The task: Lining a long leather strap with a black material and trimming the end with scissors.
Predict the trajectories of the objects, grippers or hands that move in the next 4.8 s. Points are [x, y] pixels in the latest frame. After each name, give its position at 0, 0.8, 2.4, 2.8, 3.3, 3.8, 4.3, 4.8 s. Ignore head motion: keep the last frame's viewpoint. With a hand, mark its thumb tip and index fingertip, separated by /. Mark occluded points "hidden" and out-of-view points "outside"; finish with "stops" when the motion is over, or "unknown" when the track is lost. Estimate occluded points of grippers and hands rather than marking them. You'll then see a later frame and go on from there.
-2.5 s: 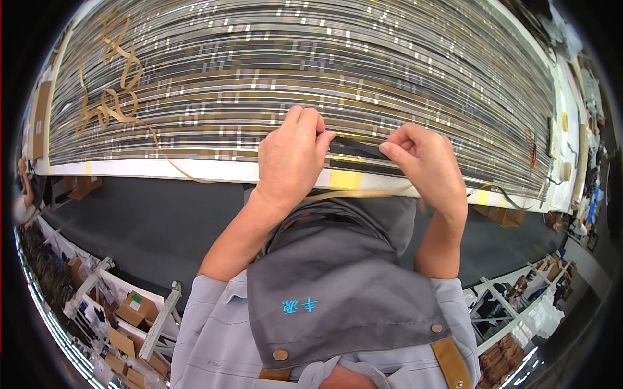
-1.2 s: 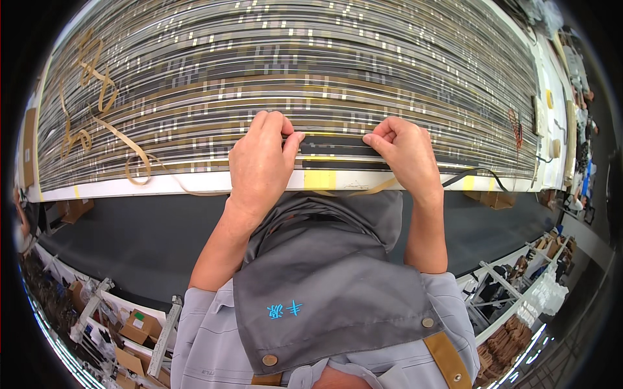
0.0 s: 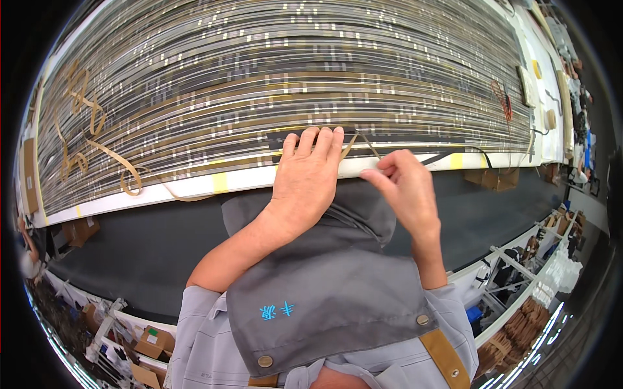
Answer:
black lining strip: [349, 135] [351, 136] [387, 134] [387, 133] [385, 133] [384, 133] [386, 133] [359, 135]
tan backing paper strip: [372, 149] [399, 192] [424, 164] [421, 159] [419, 161] [418, 162] stops
right hand: [365, 173]/[384, 168] [410, 207]/[415, 210] [427, 144]/[421, 135] [418, 127]/[421, 129] [411, 127]/[417, 131] stops

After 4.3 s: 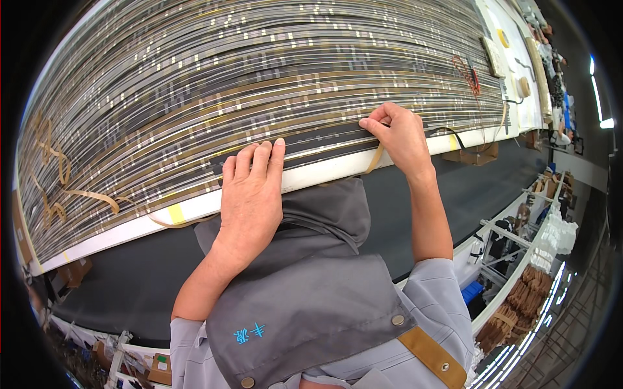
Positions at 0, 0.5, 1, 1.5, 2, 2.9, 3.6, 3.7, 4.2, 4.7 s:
black lining strip: [336, 133] [308, 139] [367, 123] [368, 127] [374, 127] [386, 131] [385, 125] stops
tan backing paper strip: [375, 159] [372, 161] [382, 162] [390, 184] [375, 178] [403, 182] [407, 165] [411, 167] [412, 169] [418, 163]
left hand: [264, 181]/[280, 142] [348, 162]/[359, 131] [347, 160]/[361, 126] stops
right hand: [363, 120]/[374, 123] [364, 122]/[375, 122] [386, 136]/[400, 139] [428, 163]/[430, 168] [425, 154]/[435, 146] [419, 145]/[418, 135] [414, 121]/[419, 125] [411, 120]/[418, 123] [408, 118]/[417, 122] [406, 118]/[416, 121]

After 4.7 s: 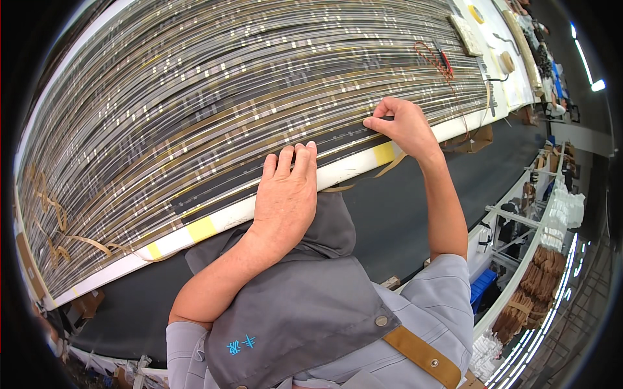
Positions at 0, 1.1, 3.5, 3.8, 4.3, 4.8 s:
black lining strip: [341, 134] [378, 121] [375, 119] [374, 119] [378, 119] [390, 116]
tan backing paper strip: [387, 167] [388, 168] [401, 169] [398, 164] [423, 147] [422, 143]
right hand: [367, 122]/[380, 123] [410, 124]/[417, 117] [389, 112]/[400, 115] [388, 112]/[398, 115] [386, 111]/[398, 114] [433, 56]/[439, 59]

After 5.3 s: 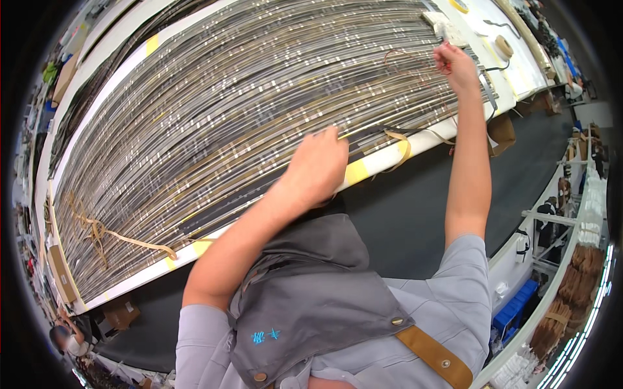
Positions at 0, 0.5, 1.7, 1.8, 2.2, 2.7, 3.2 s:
black lining strip: [273, 178] [338, 148] [336, 154] [336, 154] [331, 156] [307, 173] [307, 173]
tan backing paper strip: [401, 156] [388, 163] [398, 150] [397, 150] [393, 149] [384, 136] [390, 157]
red thread snips with cord: [445, 44] [425, 149] [360, 155] [360, 156] [356, 156] [371, 158] [427, 69]
left hand: [339, 152]/[340, 142] [368, 124]/[369, 124] [377, 135]/[381, 125] [377, 135]/[381, 125] [378, 133]/[381, 123] [377, 129]/[377, 125] [377, 141]/[380, 137]
right hand: [441, 47]/[438, 50] [429, 152]/[425, 146] [353, 157]/[366, 154] [353, 157]/[366, 154] [351, 160]/[363, 155] [372, 163]/[376, 158] [424, 70]/[426, 71]

